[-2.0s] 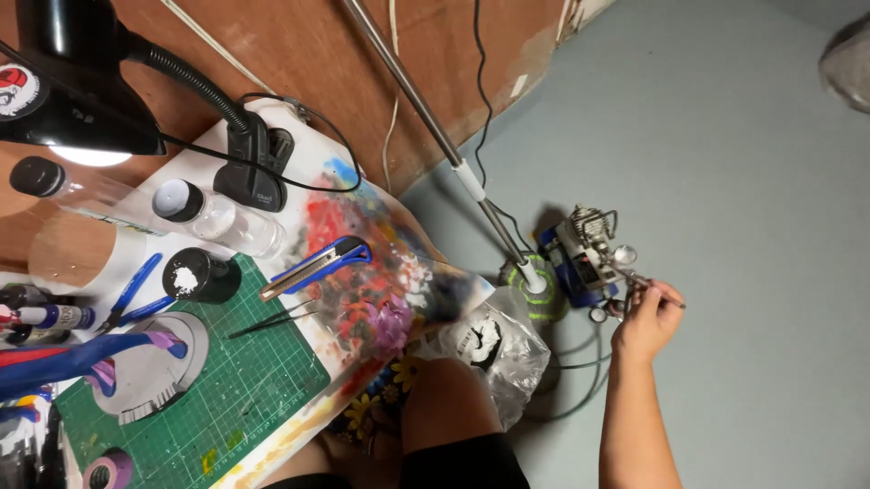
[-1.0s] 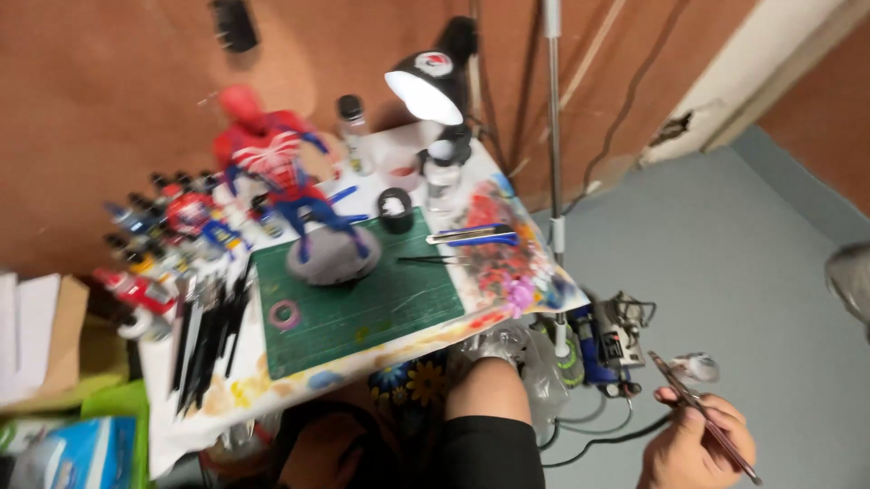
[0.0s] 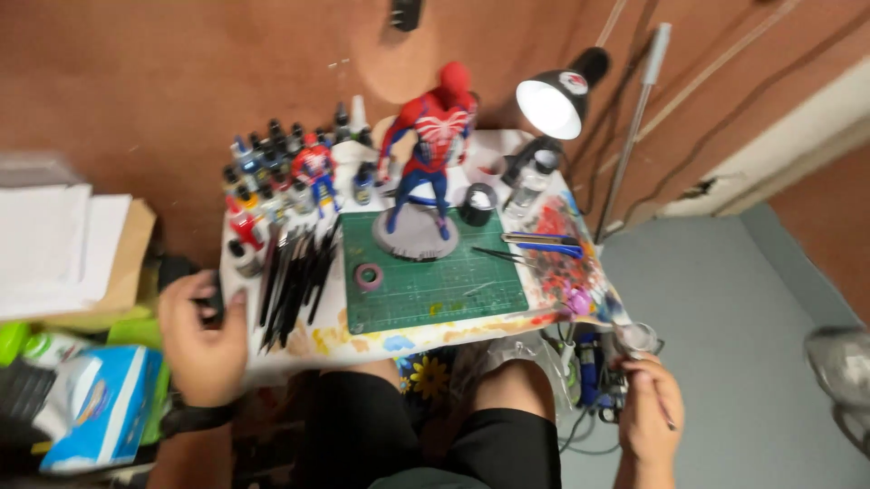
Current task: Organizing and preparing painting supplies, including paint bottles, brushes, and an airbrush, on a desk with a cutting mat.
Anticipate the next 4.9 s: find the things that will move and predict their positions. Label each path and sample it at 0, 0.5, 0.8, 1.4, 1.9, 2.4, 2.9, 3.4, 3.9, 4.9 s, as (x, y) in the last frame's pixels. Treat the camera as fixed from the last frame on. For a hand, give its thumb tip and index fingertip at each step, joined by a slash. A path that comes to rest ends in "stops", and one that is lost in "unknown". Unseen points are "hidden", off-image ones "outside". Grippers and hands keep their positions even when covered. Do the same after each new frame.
silver airbrush: (644, 367) (615, 385) (612, 374) (605, 357) (598, 359) (648, 408) (649, 398) (645, 396) (639, 323) (528, 243)
black jar with white-splattered lid: (477, 204) (477, 204) (477, 204) (477, 204) (477, 204) (485, 211) (492, 218) (501, 226) stops
left hand: (236, 298)/(213, 291) (235, 271)/(199, 248) (239, 272)/(209, 252) (226, 295)/(203, 273) (462, 318)/(461, 275) (493, 203)/(480, 176) (490, 215)/(487, 194) (506, 251)/(516, 196) (499, 236)/(490, 211) (499, 249)/(482, 208)
right hand: (642, 375)/(626, 371) (609, 392)/(593, 376) (605, 386)/(588, 373) (598, 369)/(579, 359) (594, 373)/(577, 365) (646, 421)/(626, 413) (649, 411)/(629, 405) (644, 407)/(626, 400) (633, 330)/(620, 324) (523, 249)/(524, 251)

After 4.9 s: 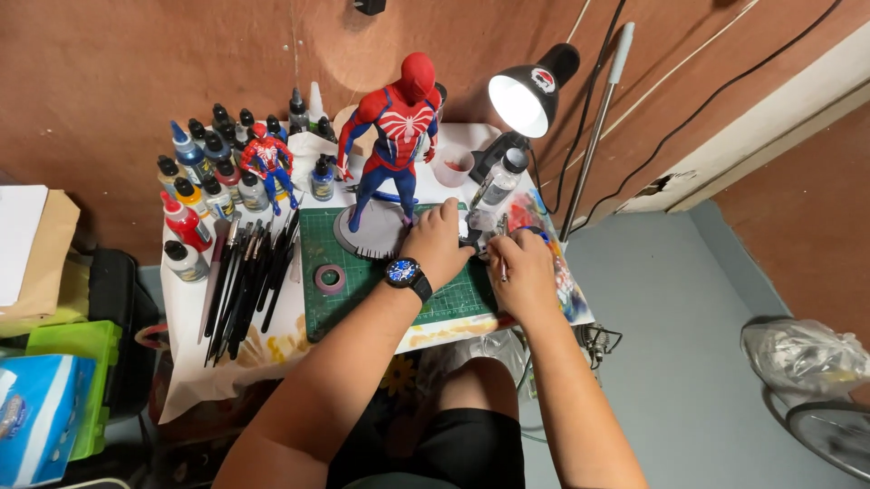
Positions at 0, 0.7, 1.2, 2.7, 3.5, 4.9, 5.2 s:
silver airbrush: (499, 244) (497, 244) (499, 244) (553, 233) (585, 405) (513, 386) (509, 379)
blue utility knife: (536, 235) hidden hidden (511, 244) stops
left hand: (469, 250)/(452, 207) (468, 251)/(451, 207) (468, 252)/(450, 207) (482, 259)/(473, 215) (356, 450)/(363, 430) (353, 425)/(360, 421) (352, 424)/(360, 422)
right hand: (493, 250)/(495, 252) (490, 251)/(496, 250) (495, 255)/(494, 249) (550, 238)/(542, 233) (577, 403)/(573, 399) (512, 385)/(514, 383) (506, 379)/(507, 374)

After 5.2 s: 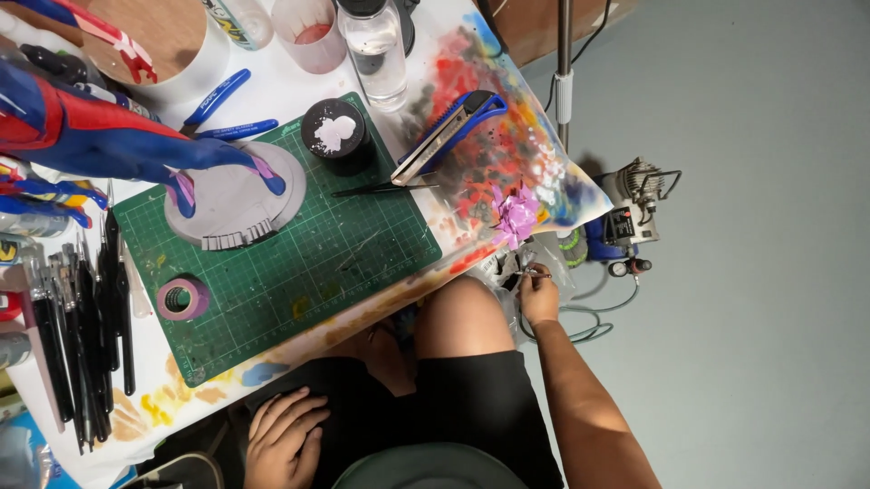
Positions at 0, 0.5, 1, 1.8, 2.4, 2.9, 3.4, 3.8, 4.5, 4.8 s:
silver airbrush: (531, 273) (523, 273) (524, 277) (517, 281) stops
right hand: (527, 274)/(529, 267) (519, 273)/(523, 269) (518, 277)/(522, 274) (514, 287)/(516, 280) (514, 289)/(515, 281) (516, 290)/(519, 277) (514, 289)/(514, 282) stops

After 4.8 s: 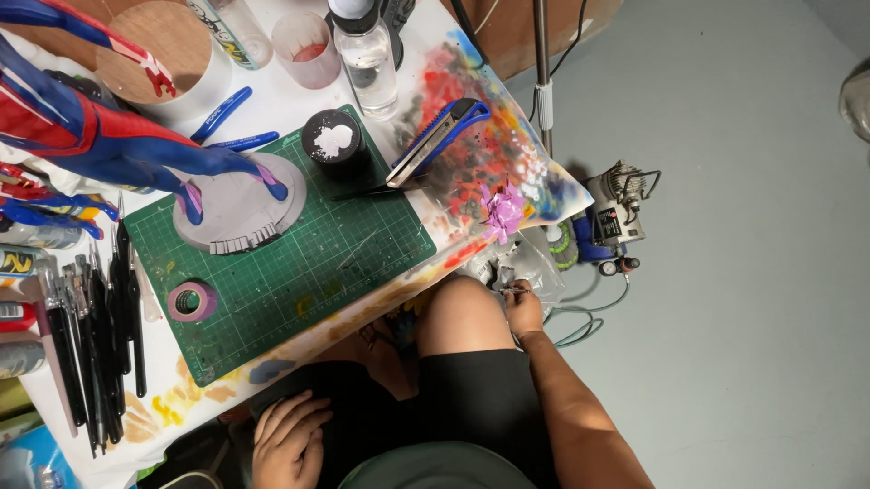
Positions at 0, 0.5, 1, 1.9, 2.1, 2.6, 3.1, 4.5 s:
silver airbrush: (511, 289) (516, 287) (516, 286) (510, 289) (510, 297) (504, 308) (508, 307) (520, 300)
clear bottle of liquid with black cap: (366, 58) (366, 58) (366, 58) (366, 58) (366, 58) (367, 54) (361, 51) (447, 196)
left hand: (315, 424)/(331, 416) (314, 426)/(331, 415) (315, 426)/(332, 414) (355, 414)/(370, 400) (401, 328)/(402, 290) (398, 72)/(342, 8) (388, 75)/(359, 47) (486, 205)/(447, 213)
right hand: (509, 291)/(509, 286) (512, 289)/(514, 287) (513, 292)/(518, 284) (508, 299)/(508, 286) (508, 300)/(504, 286) (505, 313)/(494, 303) (509, 311)/(500, 298) (514, 301)/(511, 297)

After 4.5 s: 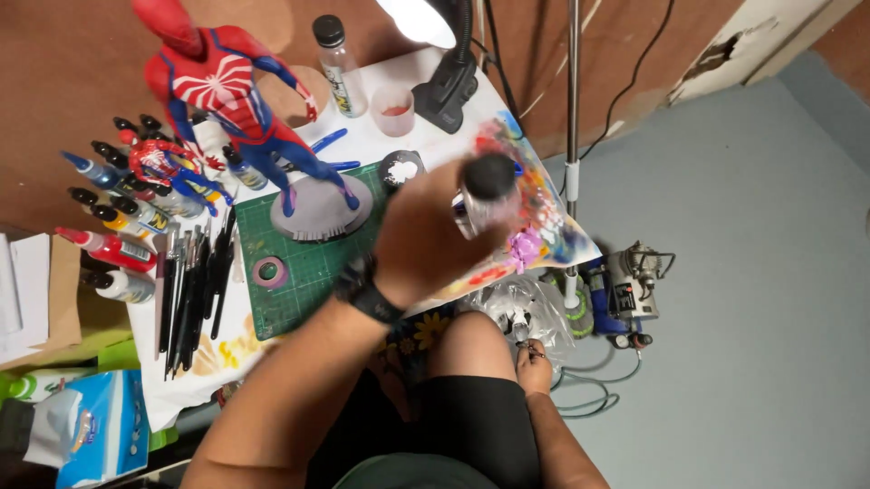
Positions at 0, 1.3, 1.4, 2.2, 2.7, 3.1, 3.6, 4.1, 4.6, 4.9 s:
silver airbrush: (530, 348) (542, 348) (545, 350) (583, 385) (564, 380) (546, 339) (539, 336) (536, 337) (529, 341) (527, 343)
clear bottle of liquid with black cap: (483, 198) (449, 347) (449, 346) (470, 357) (468, 361) (470, 329) (445, 116) (429, 112) (431, 110) (437, 116)
left hand: (508, 205)/(481, 206) (468, 362)/(461, 333) (467, 362)/(460, 332) (493, 377)/(492, 342) (492, 380)/(490, 343) (500, 354)/(492, 303) (473, 137)/(455, 105) (458, 125)/(427, 101) (459, 128)/(424, 105) (457, 145)/(429, 107)
right hand: (525, 347)/(523, 344) (534, 343)/(536, 343) (537, 343)/(542, 342) (573, 389)/(563, 387) (557, 372)/(549, 367) (538, 342)/(544, 335) (534, 336)/(537, 331) (531, 338)/(537, 332) (522, 342)/(526, 335) (521, 344)/(524, 333)

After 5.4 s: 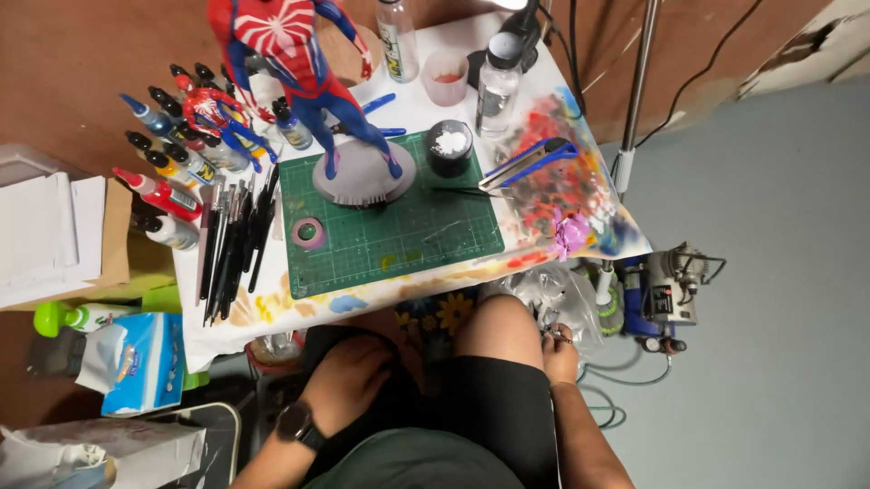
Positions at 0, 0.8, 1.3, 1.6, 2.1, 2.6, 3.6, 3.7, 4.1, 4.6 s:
silver airbrush: (556, 336) (554, 332) (550, 333) (552, 332) (550, 338) (545, 352) (551, 347) (555, 346) (570, 352) (572, 342)
left hand: (389, 374)/(393, 359) (379, 366)/(383, 353) (398, 348)/(400, 336) (478, 304)/(476, 299) (502, 324)/(490, 288) (498, 318)/(488, 285) (500, 314)/(486, 285) (501, 315)/(487, 285) (483, 328)/(475, 302) (451, 368)/(457, 343)
right hand: (549, 333)/(552, 325) (548, 331)/(549, 323) (545, 333)/(549, 327) (547, 337)/(551, 330) (544, 340)/(549, 331) (543, 345)/(537, 344) (547, 348)/(546, 338) (550, 348)/(554, 338) (565, 345)/(566, 345) (564, 340)/(563, 339)

